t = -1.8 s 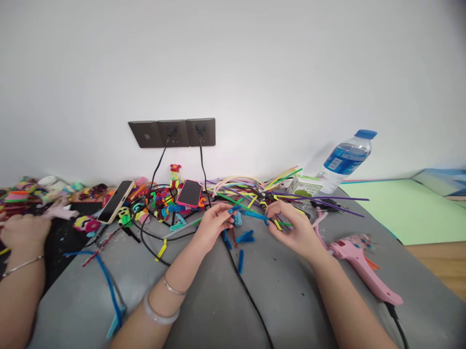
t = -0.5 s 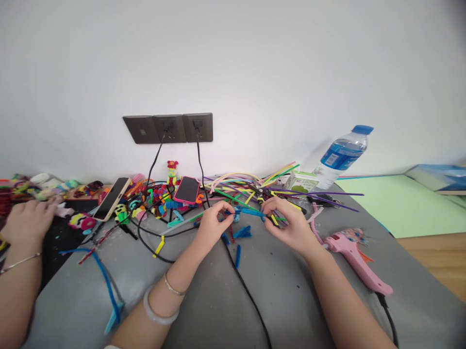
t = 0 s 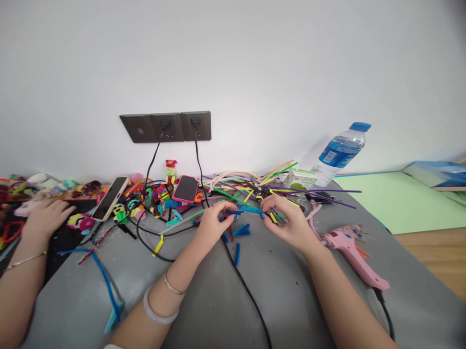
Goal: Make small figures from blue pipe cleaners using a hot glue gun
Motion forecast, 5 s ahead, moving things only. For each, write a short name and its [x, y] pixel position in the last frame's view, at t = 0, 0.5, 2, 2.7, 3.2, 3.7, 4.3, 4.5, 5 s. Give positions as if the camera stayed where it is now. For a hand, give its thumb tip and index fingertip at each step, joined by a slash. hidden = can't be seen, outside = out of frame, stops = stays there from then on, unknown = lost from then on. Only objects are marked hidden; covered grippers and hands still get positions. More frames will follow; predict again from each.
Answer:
right hand: [265, 214]/[264, 214] [265, 214]/[265, 214] [265, 214]/[265, 214] [264, 215]/[264, 215] [259, 219]/[259, 219] stops

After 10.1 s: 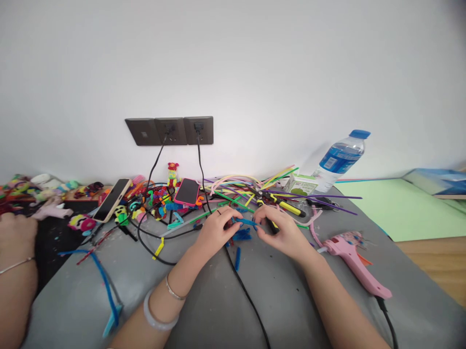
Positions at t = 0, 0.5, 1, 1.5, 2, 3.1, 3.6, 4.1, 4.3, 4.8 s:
short blue pipe cleaner piece: [245, 221] [246, 222] [245, 221] [246, 221] [246, 220] [252, 210] [248, 221] stops
short blue pipe cleaner piece: [237, 219] [237, 220] [237, 219] [236, 219] [236, 217] [233, 208] [232, 210] [241, 219] [244, 223] [245, 223]
left hand: [238, 222]/[242, 221] [238, 222]/[242, 221] [238, 223]/[242, 221] [237, 222]/[241, 220] [236, 220]/[240, 216] [226, 213]/[231, 208] [227, 216]/[232, 214] [238, 231]/[240, 231] [238, 226]/[241, 226] [239, 226]/[243, 226]
right hand: [258, 225]/[257, 226] [259, 225]/[257, 226] [258, 226]/[257, 225] [258, 225]/[256, 225] [258, 226]/[256, 225] [265, 215]/[264, 215] [266, 215]/[259, 211] [258, 218]/[252, 215] [250, 225]/[246, 224] [250, 223]/[248, 225]

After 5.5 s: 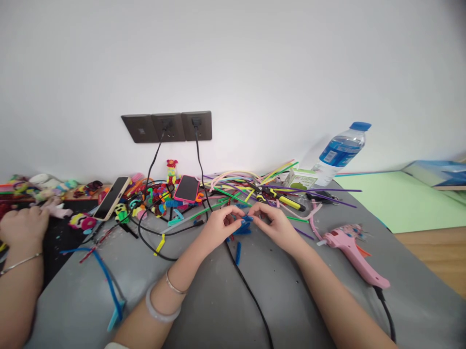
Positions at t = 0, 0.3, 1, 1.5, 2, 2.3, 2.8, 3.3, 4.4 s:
pink hot glue gun: [347, 242] [347, 242] [347, 244] [347, 245] [465, 265] [324, 238] [289, 231] stops
short blue pipe cleaner piece: [246, 218] [246, 217] [240, 212] [240, 208] [238, 206] [241, 208] stops
left hand: [243, 221]/[245, 219] [242, 219]/[241, 220] [238, 214]/[235, 215] [235, 212]/[234, 212] stops
right hand: [250, 215]/[250, 219] [253, 213]/[251, 215] [309, 203]/[309, 203] [345, 256]/[365, 253] [456, 265]/[393, 259] [324, 245]/[326, 284] [290, 243]/[277, 256] [288, 243]/[275, 252] [288, 244]/[274, 249]

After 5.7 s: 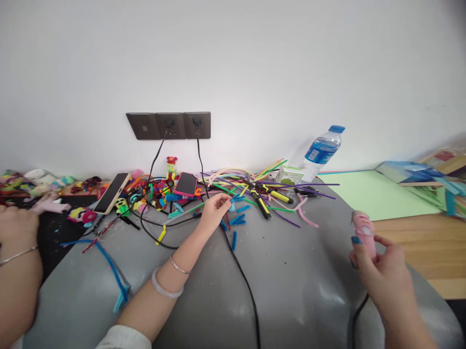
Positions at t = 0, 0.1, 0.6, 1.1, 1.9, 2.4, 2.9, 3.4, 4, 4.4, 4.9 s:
pink hot glue gun: [363, 233] [352, 233] [322, 224] stops
short blue pipe cleaner piece: [237, 200] [237, 200] [239, 201] [238, 202] [242, 207] [241, 209] [242, 211] stops
left hand: [234, 201]/[232, 202] [234, 201]/[232, 203] [237, 203]/[234, 205] [236, 204]/[233, 206] [237, 210]/[234, 211] [241, 213]/[240, 208] [237, 212]/[238, 210] [237, 213]/[238, 212] stops
right hand: [349, 239]/[365, 241] [342, 242]/[361, 242] [324, 225]/[329, 222] [244, 203]/[240, 196] [247, 208]/[248, 209] [247, 208]/[249, 209] [246, 211]/[247, 211] stops

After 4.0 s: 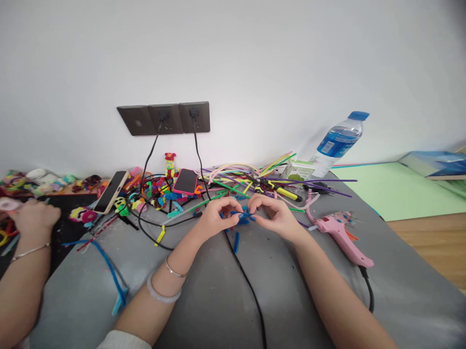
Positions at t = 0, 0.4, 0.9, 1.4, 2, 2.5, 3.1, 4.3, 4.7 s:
short blue pipe cleaner piece: [245, 214] [246, 216] [246, 215] [247, 208] [247, 207] [245, 208] [244, 207] [236, 198] [237, 198]
left hand: [240, 217]/[240, 214] [240, 218]/[241, 215] [239, 219]/[241, 216] [242, 213]/[242, 213] [240, 212]/[242, 211] [237, 209]/[238, 209] [234, 207]/[236, 207] [228, 201]/[228, 200] [228, 201]/[228, 200]
right hand: [250, 215]/[252, 215] [250, 215]/[251, 216] [252, 215]/[252, 215] [253, 209]/[254, 210] [254, 208]/[252, 210] [251, 210]/[252, 209] [251, 206]/[251, 208] [245, 220]/[243, 222] [245, 211]/[246, 213]

